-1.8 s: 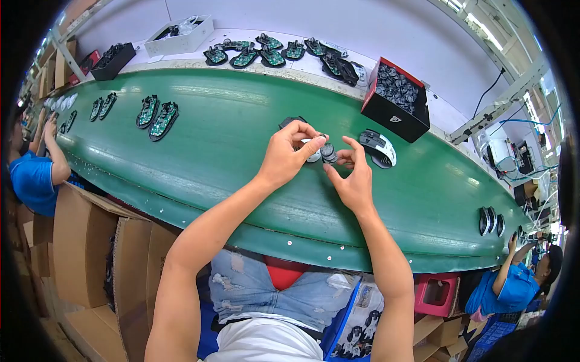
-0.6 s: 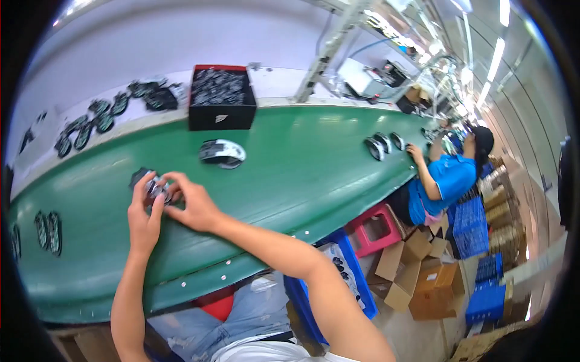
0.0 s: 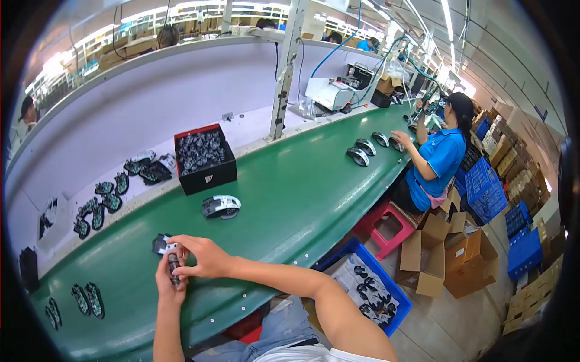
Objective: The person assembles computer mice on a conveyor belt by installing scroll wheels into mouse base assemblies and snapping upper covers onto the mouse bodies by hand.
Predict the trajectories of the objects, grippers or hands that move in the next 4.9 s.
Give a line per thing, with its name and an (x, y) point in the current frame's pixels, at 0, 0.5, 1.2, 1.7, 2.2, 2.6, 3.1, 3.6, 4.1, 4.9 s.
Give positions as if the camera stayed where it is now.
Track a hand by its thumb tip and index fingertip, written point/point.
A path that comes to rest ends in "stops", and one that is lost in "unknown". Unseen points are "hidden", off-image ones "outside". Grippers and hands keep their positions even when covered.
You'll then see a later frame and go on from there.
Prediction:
bunch of black scroll wheels: (173, 266) (192, 277) (192, 277) (193, 277) (199, 276) (193, 271) (163, 241) hidden hidden (177, 264)
black and white mouse cover: (221, 206) (221, 206) (221, 206) (221, 206) (221, 206) (226, 201) (215, 252) stops
black and white mouse cover: (165, 244) (165, 244) (165, 244) (165, 244) (165, 244) (165, 244) (165, 244) (193, 239) (194, 238) (187, 250)
mouse base with green circuit board: (81, 300) (81, 300) (81, 300) (81, 300) (81, 300) (81, 300) (81, 300) (89, 295) (109, 288) (145, 306)
left hand: (165, 254)/(174, 252) (187, 263)/(196, 258) (187, 262)/(196, 257) (189, 263)/(199, 257) (197, 262)/(208, 257) (189, 257)/(199, 254) (167, 240)/(160, 237) (81, 277)/(77, 277) (102, 270)/(101, 273) (174, 251)/(177, 235)
right hand: (177, 270)/(169, 241) (276, 351)/(266, 360) outside (258, 349)/outside (253, 238)/(236, 221) (235, 211)/(226, 187) (206, 235)/(195, 206) (199, 242)/(189, 227) (197, 241)/(187, 224) (178, 263)/(166, 250)

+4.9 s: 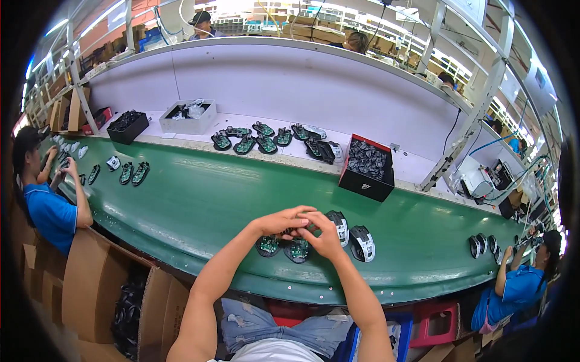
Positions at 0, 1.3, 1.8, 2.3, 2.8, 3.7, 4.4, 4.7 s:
bunch of black scroll wheels: (297, 230) (286, 214) (287, 225) (296, 240) hidden hidden hidden hidden
mouse base with green circuit board: (268, 244) (268, 244) (268, 244) (268, 244) (268, 244) (286, 241) (307, 241) (311, 241)
left hand: (307, 220)/(314, 211) (292, 210)/(292, 209) (291, 213)/(301, 205) (310, 230)/(318, 224) (289, 207)/(286, 203) (290, 229)/(293, 222) (295, 234)/(289, 228) (297, 232)/(294, 224)
right hand: (301, 230)/(301, 214) (311, 236)/(311, 224) (313, 230)/(315, 211) (300, 240)/(301, 225) (295, 232)/(298, 220) (299, 233)/(302, 215) (313, 219)/(310, 212) (316, 228)/(314, 219)

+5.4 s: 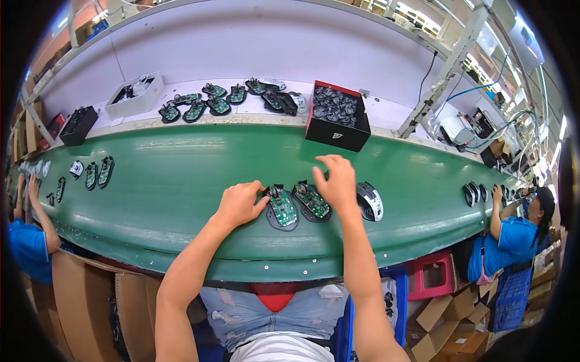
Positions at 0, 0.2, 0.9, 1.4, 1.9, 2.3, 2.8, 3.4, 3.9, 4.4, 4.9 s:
bunch of black scroll wheels: hidden hidden hidden hidden hidden hidden hidden (270, 201) (264, 200) (263, 201) (258, 202)
black and white mouse cover: (370, 201) (366, 191) (302, 196) (307, 197) (308, 198) (311, 199) (311, 202) (321, 200) (325, 198) (328, 200) (330, 194)
left hand: (265, 198)/(263, 190) (265, 194)/(260, 188) (274, 198)/(273, 190) (278, 203)/(277, 196) (279, 200)/(278, 194) (275, 199)/(274, 194) (275, 199)/(274, 195) (273, 198)/(272, 196) (269, 199)/(270, 196) stops
right hand: (315, 170)/(320, 158) (357, 191)/(361, 176) (311, 201)/(312, 181) (321, 205)/(316, 186) (322, 200)/(317, 186) (325, 199)/(319, 183) (326, 188)/(319, 177) (326, 199)/(322, 185) (328, 202)/(323, 186) (330, 202)/(325, 186) (326, 199)/(331, 181)

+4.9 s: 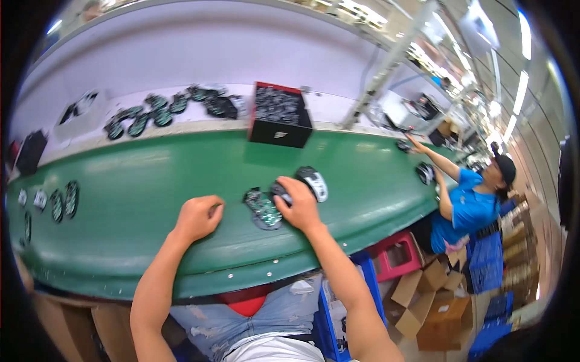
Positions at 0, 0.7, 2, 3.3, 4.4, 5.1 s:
bunch of black scroll wheels: (213, 211) (209, 211) (208, 211) (210, 212) (257, 243) (259, 248)
black and white mouse cover: (284, 194) (360, 193) (378, 195) stops
black and white mouse cover: (313, 184) (313, 184) (315, 180) (319, 181) (333, 184) (333, 184)
left hand: (221, 207)/(221, 205) (218, 208)/(219, 207) (216, 207)/(217, 206) (217, 209)/(219, 207) (262, 215)/(274, 225) (261, 228)/(264, 232)
right hand: (279, 198)/(282, 180) (352, 192)/(360, 183) (311, 188)/(319, 171) (315, 185)/(321, 172) (275, 240)/(272, 225) (307, 197)/(304, 184)

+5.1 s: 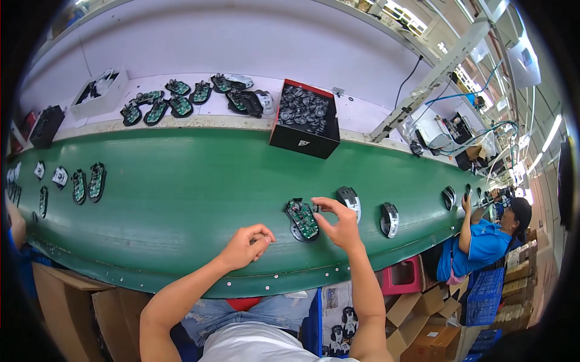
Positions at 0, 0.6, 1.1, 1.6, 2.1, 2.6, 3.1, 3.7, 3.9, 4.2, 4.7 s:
bunch of black scroll wheels: (264, 259) (265, 263) (258, 245) (261, 248) hidden hidden hidden (252, 243) (246, 243) (245, 237) (222, 215)
black and white mouse cover: (350, 203) (350, 203) (339, 207) (304, 213) (309, 217) (311, 215) (316, 215) (324, 216) (323, 215) (343, 226) (343, 226)
left hand: (269, 238)/(272, 241) (277, 241)/(280, 257) (264, 227)/(267, 240) (265, 226)/(269, 241) (267, 224)/(270, 238) (266, 226)/(268, 239) (265, 225)/(268, 239) (257, 220)/(259, 235) (254, 220)/(256, 233) (248, 215)/(254, 220) (211, 189)/(227, 188)
right hand: (320, 213)/(319, 199) (285, 250)/(289, 232) (335, 208)/(336, 193) (303, 219)/(302, 203) (308, 222)/(308, 204) (312, 218)/(310, 204) (314, 218)/(314, 204) (311, 217)/(312, 203) (309, 216)/(311, 204) (283, 220)/(285, 204) (222, 228)/(222, 203)

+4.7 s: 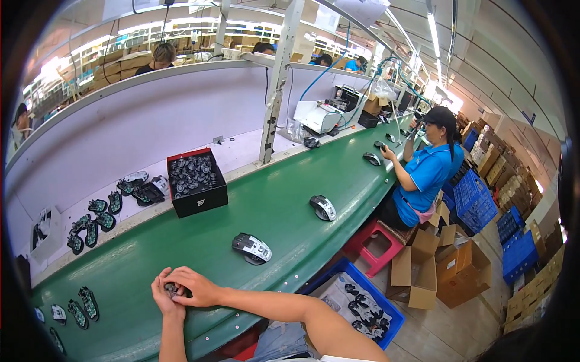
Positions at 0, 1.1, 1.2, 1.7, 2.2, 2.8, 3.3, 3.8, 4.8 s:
mouse base with green circuit board: (89, 303) (89, 303) (89, 303) (89, 303) (89, 303) (98, 297) (145, 294) (165, 294) (180, 302)
black scroll wheel: hidden (179, 273) (179, 274) (180, 275) (190, 265) (190, 267) (200, 265) (210, 273) (217, 271)
left hand: (155, 275)/(167, 267) (166, 273)/(178, 272) (166, 273)/(177, 272) (169, 272)/(177, 280) (161, 263)/(162, 261) (96, 287)/(82, 299) (164, 285)/(144, 294) (186, 293)/(157, 275) (203, 301)/(180, 279)
right hand: (178, 299)/(165, 280) (183, 279)/(176, 266) (183, 279)/(176, 266) (181, 279)/(183, 269) (189, 263)/(186, 260) (188, 273)/(183, 264) (199, 269)/(195, 261) (213, 280)/(204, 267) (219, 275)/(211, 268)

